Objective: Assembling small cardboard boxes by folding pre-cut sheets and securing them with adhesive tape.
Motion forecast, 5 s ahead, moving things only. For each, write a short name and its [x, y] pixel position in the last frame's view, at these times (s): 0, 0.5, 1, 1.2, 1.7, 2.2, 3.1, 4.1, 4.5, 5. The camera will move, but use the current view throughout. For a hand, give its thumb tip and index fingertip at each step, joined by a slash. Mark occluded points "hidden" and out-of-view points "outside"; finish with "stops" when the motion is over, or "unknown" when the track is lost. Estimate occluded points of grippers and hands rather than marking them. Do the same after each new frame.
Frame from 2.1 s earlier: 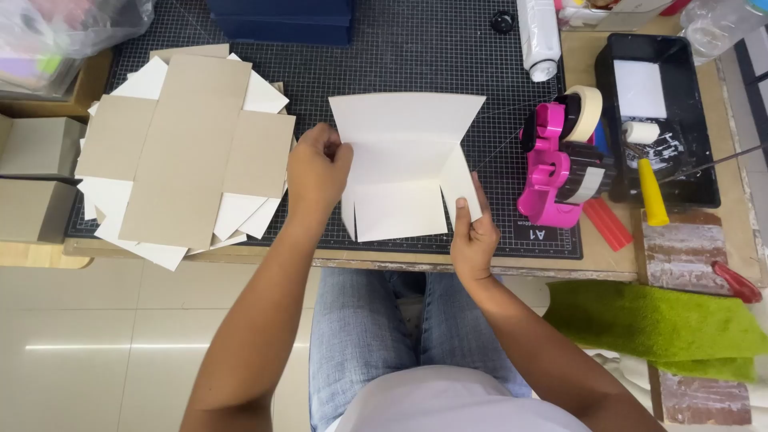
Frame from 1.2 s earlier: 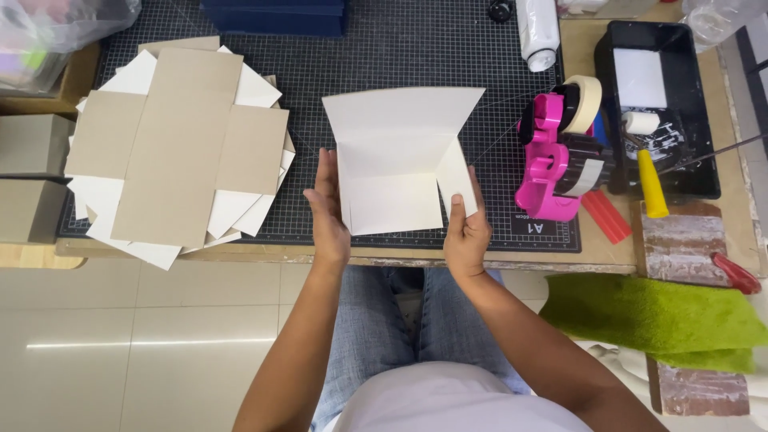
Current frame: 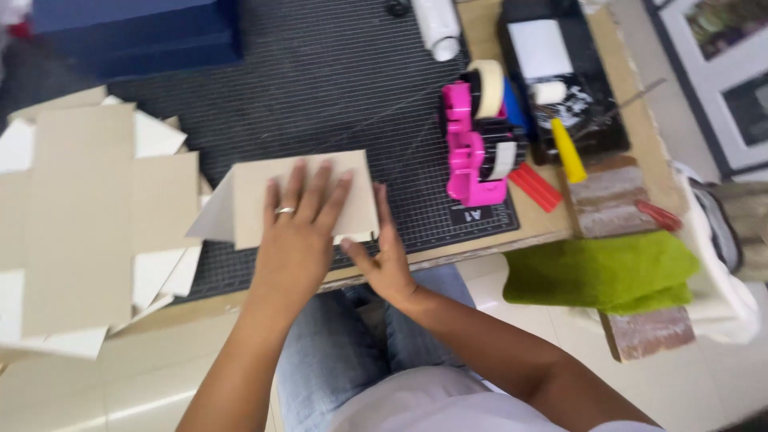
folded cardboard box blank: [300, 198] [303, 194] [305, 194] [306, 194] [302, 198] [332, 189] [312, 181] stops
thin long-handled glue brush: [622, 107] [622, 107] [643, 102] [688, 99] [621, 96] [642, 111] [452, 151] [466, 160] [482, 176] [495, 179]
left hand: [329, 234]/[349, 176] [321, 230]/[348, 175] [327, 233]/[348, 174] [328, 231]/[348, 174] [323, 234]/[345, 178] [338, 176]/[327, 145] [330, 137]/[322, 127] stops
right hand: [341, 241]/[383, 187] [634, 97]/[660, 100] [656, 78]/[635, 98] [717, 80]/[690, 98] [621, 86]/[607, 95] [662, 95]/[633, 109] [459, 140]/[440, 150] [480, 147]/[456, 161] [506, 161]/[479, 177] [518, 171]/[492, 178]

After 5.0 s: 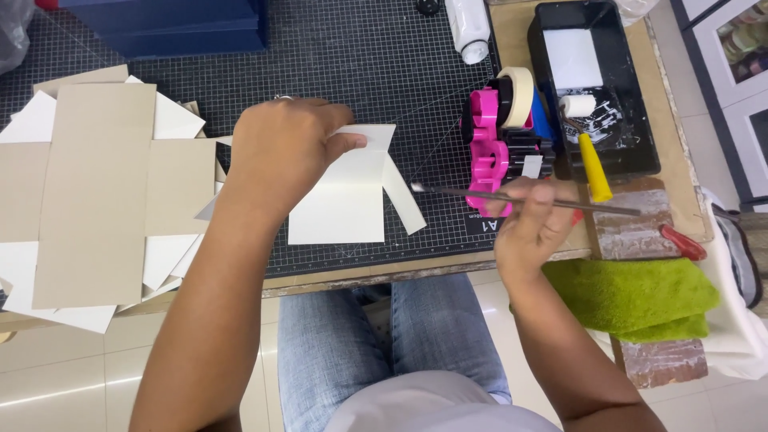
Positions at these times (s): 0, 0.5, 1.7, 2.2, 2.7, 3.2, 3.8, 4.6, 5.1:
thin long-handled glue brush: [526, 200] [511, 202] [510, 183] [472, 197] [470, 215] [486, 213] [461, 221] [520, 229] [522, 229]
right hand: [549, 192]/[519, 196] [521, 194]/[492, 198] [545, 164]/[519, 179] [498, 174]/[482, 193] [501, 195]/[484, 213] [522, 211]/[497, 210] [486, 223]/[472, 221] [555, 225]/[525, 224] [550, 224]/[518, 225]

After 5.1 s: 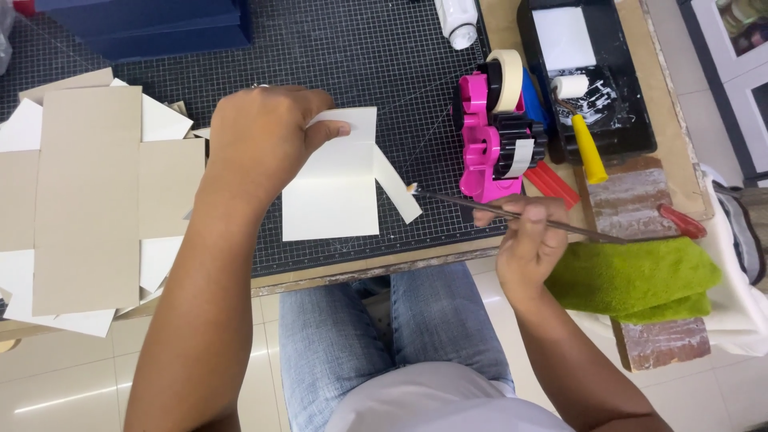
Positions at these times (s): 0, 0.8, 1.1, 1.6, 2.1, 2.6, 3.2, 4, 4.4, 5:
thin long-handled glue brush: [514, 215] [505, 193] [504, 180] [485, 167] [484, 149] [479, 145] [478, 144] [483, 149] [525, 187] [548, 203]
right hand: [541, 208]/[509, 210] [527, 181]/[500, 193] [530, 168]/[498, 181] [499, 151]/[473, 167] [507, 134]/[478, 145] [493, 126]/[468, 140] [486, 129]/[463, 141] [497, 132]/[469, 147] [551, 170]/[518, 181] [575, 191]/[539, 201]

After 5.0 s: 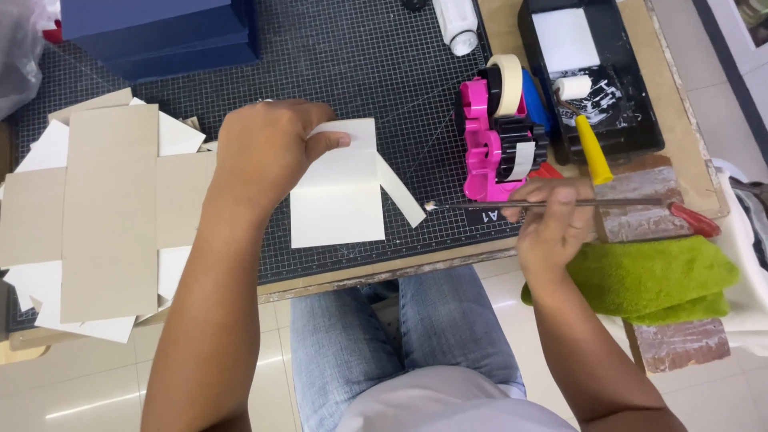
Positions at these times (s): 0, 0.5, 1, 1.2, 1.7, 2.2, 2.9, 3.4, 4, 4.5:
folded cardboard box blank: [334, 182] [334, 182] [342, 182] [344, 184] [334, 181] [323, 169] [315, 179] [317, 179] [317, 203] [299, 199]
thin long-handled glue brush: [546, 204] [537, 201] [690, 158] [676, 136] [608, 156] stops
left hand: [344, 133]/[333, 126] [342, 135]/[333, 127] [346, 136]/[322, 137] [344, 136]/[326, 134] [331, 135]/[332, 112] [325, 162]/[319, 161] [368, 219]/[381, 179] [394, 279]/[418, 247] [309, 161]/[321, 150] [309, 206]/[347, 174]
right hand: [573, 192]/[539, 202] [567, 182]/[535, 197] [725, 153]/[699, 147] [676, 120]/[670, 124] [599, 230]/[590, 225] [403, 208]/[401, 176] [395, 219]/[388, 195] [392, 223]/[394, 183] [381, 266]/[387, 204] [362, 264]/[384, 153]

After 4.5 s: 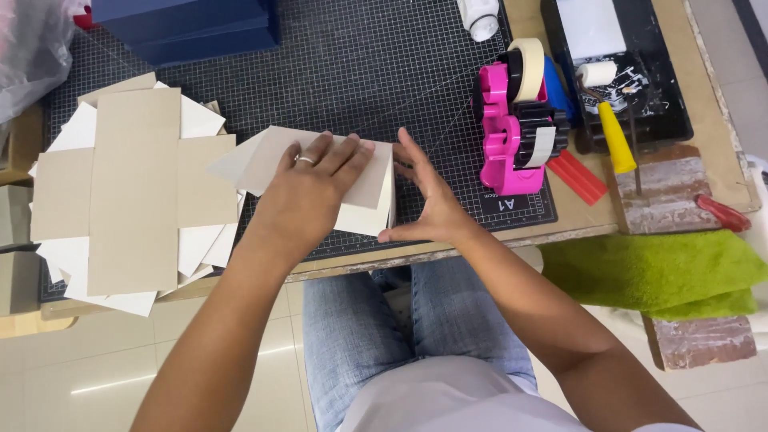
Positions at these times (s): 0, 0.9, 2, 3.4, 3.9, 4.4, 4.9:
folded cardboard box blank: [318, 178] [346, 158] [332, 163] [323, 159] [322, 165] stops
left hand: [328, 185]/[366, 154] [391, 88]/[437, 72] [387, 116]/[380, 139] [322, 175]/[355, 144] [350, 196]/[362, 161] [345, 197]/[366, 168] [349, 207]/[367, 176]
right hand: [379, 244]/[404, 133] [398, 235]/[395, 137] [378, 238]/[393, 141] [364, 238]/[398, 146] [358, 236]/[396, 145] stops

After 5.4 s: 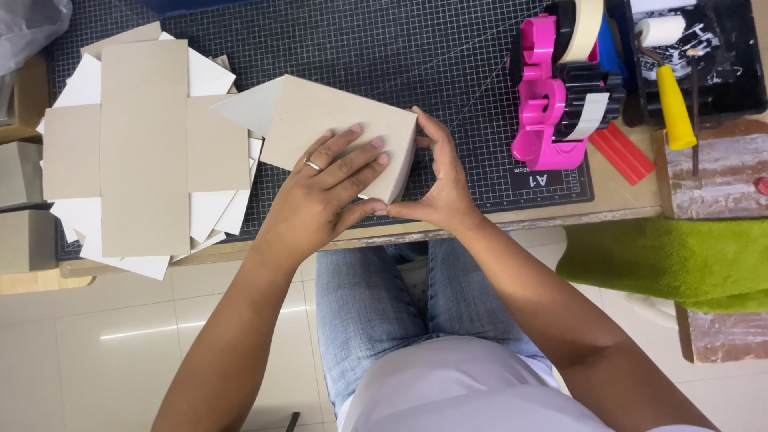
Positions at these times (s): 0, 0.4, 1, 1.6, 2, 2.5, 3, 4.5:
left hand: [392, 207]/[389, 161] [388, 204]/[389, 165] [387, 204]/[390, 166] [388, 203]/[392, 166] [389, 203]/[392, 167] [390, 202]/[392, 168] [391, 204]/[391, 170] [392, 205]/[391, 177]
right hand: [378, 209]/[419, 113] [377, 210]/[420, 115] [376, 208]/[411, 160] [378, 209]/[407, 166] [378, 209]/[406, 166] [377, 208]/[407, 163] [376, 208]/[410, 161] [376, 211]/[431, 119]

